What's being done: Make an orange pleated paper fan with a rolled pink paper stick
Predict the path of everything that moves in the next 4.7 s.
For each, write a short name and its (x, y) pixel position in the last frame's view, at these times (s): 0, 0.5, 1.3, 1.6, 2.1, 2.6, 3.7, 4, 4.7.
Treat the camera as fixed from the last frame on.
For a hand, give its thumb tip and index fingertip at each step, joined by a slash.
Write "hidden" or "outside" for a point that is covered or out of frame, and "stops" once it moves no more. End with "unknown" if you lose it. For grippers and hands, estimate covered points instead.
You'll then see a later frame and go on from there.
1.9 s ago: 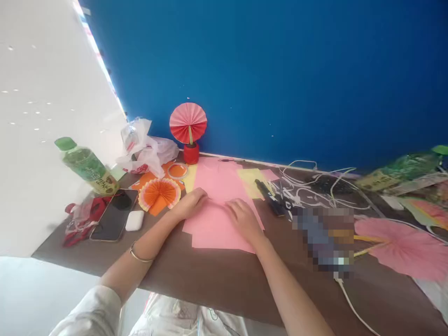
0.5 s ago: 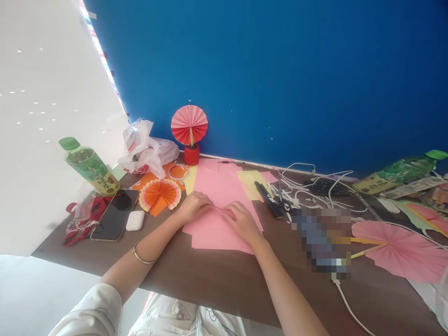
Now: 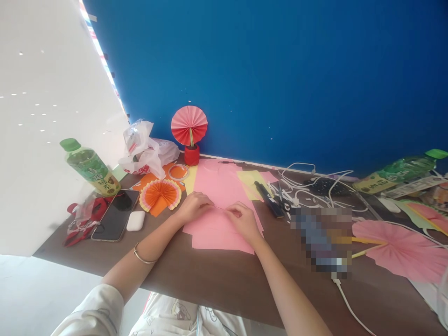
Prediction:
left hand: (211, 205)/(214, 208) (212, 201)/(209, 188) (211, 199)/(209, 192) (210, 196)/(211, 194) (210, 196)/(214, 191) (216, 199)/(217, 202) (202, 187)/(207, 193) stops

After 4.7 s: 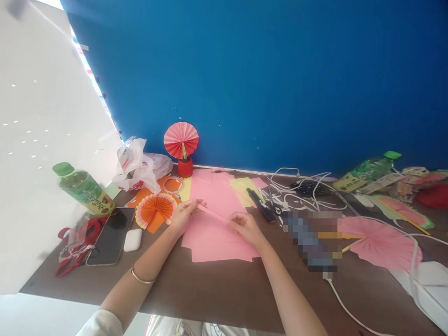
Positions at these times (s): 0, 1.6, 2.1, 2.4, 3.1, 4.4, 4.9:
narrow pink paper strip: (214, 215) (209, 210) (225, 209) (219, 211) (212, 211) (211, 208) (210, 208)
left hand: (196, 200)/(202, 202) (212, 209)/(217, 212) (216, 208)/(222, 211) (206, 215)/(211, 216) (203, 210)/(208, 211) (203, 207)/(205, 209) (203, 207)/(202, 210)
right hand: (228, 222)/(230, 225) (219, 230)/(215, 230) (232, 214)/(229, 217) (229, 213)/(227, 217) (216, 210)/(216, 215) (218, 206)/(219, 213) (216, 205)/(222, 214)

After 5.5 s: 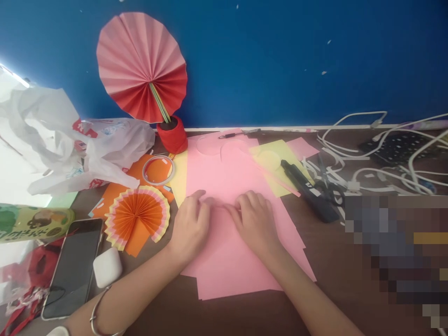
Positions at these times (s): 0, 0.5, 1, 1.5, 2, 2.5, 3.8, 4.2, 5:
narrow pink paper strip: (221, 205) (225, 206) (230, 208) (232, 207) (236, 207) (239, 209) stops
left hand: (205, 210)/(211, 201) (237, 243)/(227, 210) (232, 240)/(226, 210) (233, 241)/(231, 209) (231, 240)/(230, 209) (232, 240)/(231, 209) (232, 239)/(227, 208) stops
right hand: (228, 203)/(239, 213) (228, 202)/(238, 214) (240, 208)/(248, 216) (239, 205)/(248, 216) (243, 207)/(253, 217) (251, 207)/(261, 218) (257, 204)/(266, 214) (257, 205)/(268, 213) (263, 203)/(273, 212)

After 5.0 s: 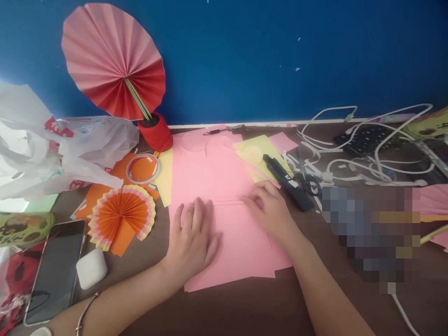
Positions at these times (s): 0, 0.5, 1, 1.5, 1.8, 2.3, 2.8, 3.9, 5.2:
narrow pink paper strip: (224, 201) (224, 200) (219, 205) (219, 206) (222, 206) (225, 206) (214, 205) (216, 205) hidden
left hand: (217, 232)/(211, 202) (217, 232)/(213, 201) (216, 233)/(210, 201) (214, 232)/(212, 202) (215, 232)/(211, 203) (216, 233)/(211, 204) (217, 233)/(209, 204) (214, 232)/(211, 204) (144, 173)/(148, 179)
right hand: (245, 196)/(254, 204) (243, 194)/(254, 201) (226, 230)/(223, 205) (228, 224)/(223, 203) (231, 224)/(233, 200) (234, 223)/(235, 204) (230, 225)/(214, 203) (230, 225)/(215, 202) (228, 223)/(222, 200)

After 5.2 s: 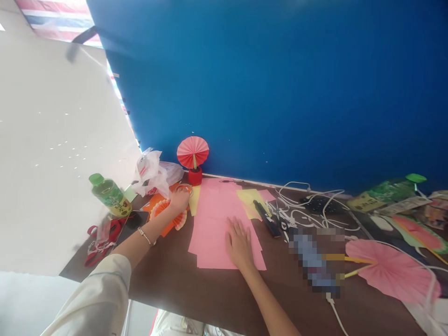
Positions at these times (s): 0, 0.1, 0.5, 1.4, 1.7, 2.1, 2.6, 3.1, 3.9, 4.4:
roll of white double-sided tape: (185, 189) (192, 189) (226, 214) (227, 217) (224, 214) (224, 214) (206, 218) (204, 214) (205, 211) (205, 211)
left hand: (190, 193)/(190, 197) (194, 193)/(194, 196) (219, 214)/(225, 213) (223, 225)/(227, 224) (223, 225)/(227, 224) (223, 226)/(228, 225) (214, 220)/(220, 212) (210, 214)/(216, 208) (208, 212)/(215, 205) (208, 213)/(215, 204)
right hand: (229, 233)/(228, 218) (230, 233)/(229, 217) (233, 223)/(232, 210) (237, 224)/(238, 215) (234, 226)/(232, 220) (238, 225)/(236, 220) (229, 232)/(225, 228) (247, 229)/(245, 225) (252, 230)/(248, 228) (251, 230)/(247, 229)

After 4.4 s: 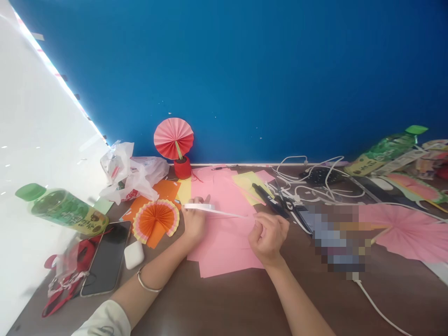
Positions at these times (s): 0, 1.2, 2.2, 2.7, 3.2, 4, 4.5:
roll of white double-sided tape: (199, 206) (184, 188) (182, 193) stops
piece of white double-sided tape: hidden (236, 215) (255, 220) (273, 218) (248, 210) (244, 217) (239, 224)
left hand: (204, 208)/(210, 197) (186, 195)/(187, 195) (249, 224)/(246, 225) (285, 223)/(282, 220) (237, 206)/(236, 191) (236, 217)/(234, 218) (240, 226)/(243, 225)
right hand: (259, 221)/(254, 220) (269, 216)/(266, 213) (265, 217)/(261, 214) (259, 230)/(279, 218) (257, 218)/(260, 217) (245, 225)/(245, 219) (245, 229)/(237, 228)

